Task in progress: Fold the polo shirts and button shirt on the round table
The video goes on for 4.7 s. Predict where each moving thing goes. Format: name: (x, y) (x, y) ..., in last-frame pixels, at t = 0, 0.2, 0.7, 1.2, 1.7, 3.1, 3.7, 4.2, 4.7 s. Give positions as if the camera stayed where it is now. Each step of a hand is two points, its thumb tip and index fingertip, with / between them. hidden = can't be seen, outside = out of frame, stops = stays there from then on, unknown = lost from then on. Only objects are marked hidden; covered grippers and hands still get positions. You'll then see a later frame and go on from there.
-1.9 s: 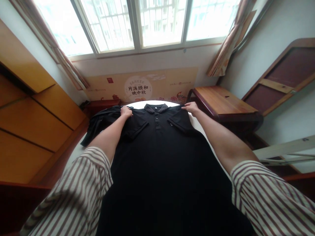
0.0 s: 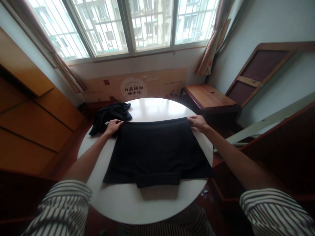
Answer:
plain black polo shirt: (157, 151) (158, 151) (156, 150) (156, 150) (156, 150) (156, 150) (156, 150) (160, 148) (173, 140)
left hand: (124, 122)/(123, 123) (122, 122)/(122, 123) (148, 131)/(148, 124) (148, 139)/(149, 131) (128, 147)/(127, 138) (121, 149)/(117, 151) (120, 153)/(115, 153) (127, 145)/(129, 136) (205, 157)/(198, 136)
right hand: (184, 118)/(188, 119) (184, 117)/(187, 119) (165, 127)/(167, 121) (159, 136)/(159, 128) (175, 139)/(176, 130) (154, 161)/(150, 150) (170, 151)/(165, 144) (155, 162)/(151, 152) (177, 124)/(176, 123)

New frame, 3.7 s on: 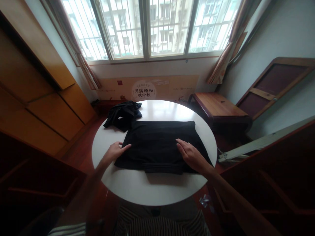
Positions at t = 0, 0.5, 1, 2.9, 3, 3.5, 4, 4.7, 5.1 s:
plain black polo shirt: (161, 146) (167, 144) (179, 141) (166, 140) stops
left hand: (130, 145)/(125, 145) (140, 136)/(141, 130) (209, 156)/(204, 137) (150, 141)/(148, 138) (152, 149)/(151, 145) (149, 159)/(153, 154) (150, 166)/(156, 160) (176, 160)/(176, 159) (178, 165)/(179, 163)
right hand: (176, 148)/(172, 142) (162, 155)/(158, 147) (185, 125)/(184, 125) unknown

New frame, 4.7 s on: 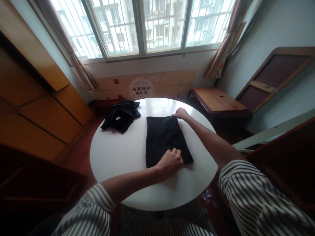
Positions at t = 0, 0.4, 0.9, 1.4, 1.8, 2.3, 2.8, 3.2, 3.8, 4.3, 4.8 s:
left hand: (178, 160)/(178, 159) (181, 166)/(181, 164) (191, 163)/(189, 161) (188, 163)/(188, 162) (169, 159)/(172, 149) (153, 133)/(156, 135) (149, 117)/(149, 117) (147, 117)/(147, 118) (149, 120)/(143, 124) (147, 118)/(145, 119) (146, 118)/(145, 119)
right hand: (171, 116)/(174, 115) (172, 113)/(172, 113) (174, 115)/(175, 115) (171, 115)/(171, 113) (159, 127)/(160, 121) (158, 126)/(159, 123) (142, 159)/(151, 153) (147, 157)/(151, 160) stops

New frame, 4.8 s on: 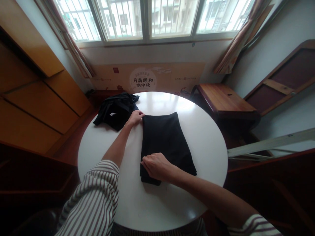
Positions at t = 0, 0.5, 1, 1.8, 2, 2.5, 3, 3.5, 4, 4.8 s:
plain black polo shirt: (165, 142) (166, 147) (166, 147) (164, 143) (164, 144) (163, 148) stops
left hand: (145, 115)/(144, 116) (159, 117)/(156, 118) (185, 174)/(181, 172) (189, 178)/(185, 176) (191, 182)/(186, 178) (154, 124)/(155, 123) (150, 124)/(154, 120) (165, 132)/(165, 132) (191, 178)/(187, 177) (178, 153)/(173, 134)
right hand: (142, 163)/(147, 166) (158, 136)/(162, 145) (176, 126)/(178, 129) (176, 113)/(177, 114) (177, 111)/(177, 112) (158, 136)/(155, 133) (140, 167)/(140, 145) (166, 124)/(164, 119) (159, 128)/(157, 122) (169, 114)/(168, 111)

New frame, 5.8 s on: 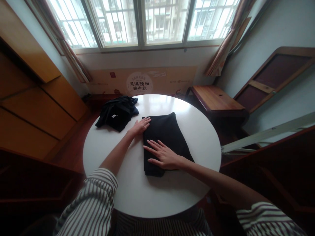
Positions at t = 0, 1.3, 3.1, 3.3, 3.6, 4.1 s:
plain black polo shirt: (165, 140) (165, 140) (198, 134) stops
left hand: (149, 124)/(152, 120) (173, 123)/(173, 118) (190, 142)/(180, 135) (195, 142)/(184, 135) (180, 139)/(178, 143) (112, 115)/(109, 116)
right hand: (149, 162)/(143, 148) (171, 156)/(171, 142) (198, 119)/(201, 116) unknown

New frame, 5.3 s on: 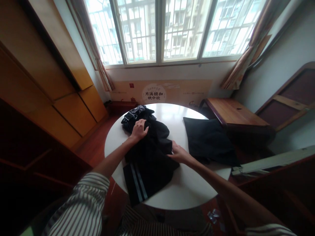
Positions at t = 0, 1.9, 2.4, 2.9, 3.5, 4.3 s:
black polo shirt with striped cuffs: (150, 157) (171, 130) (193, 87) (166, 152) (168, 162) (167, 160)
left hand: (149, 127)/(149, 121) (174, 86)/(169, 94) outside (152, 87)/(152, 83) (145, 149)/(147, 144) (155, 117)/(155, 116)
right hand: (165, 148)/(165, 143) (204, 126)/(200, 121) unknown

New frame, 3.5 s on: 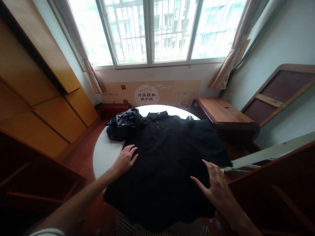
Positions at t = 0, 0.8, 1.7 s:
black polo shirt with striped cuffs: (162, 167) (161, 165) (166, 159)
left hand: (137, 155)/(139, 150) (147, 120)/(147, 119) (151, 109)/(151, 106)
right hand: (195, 176)/(200, 160) (182, 122)/(186, 124) (177, 105)/(178, 104)

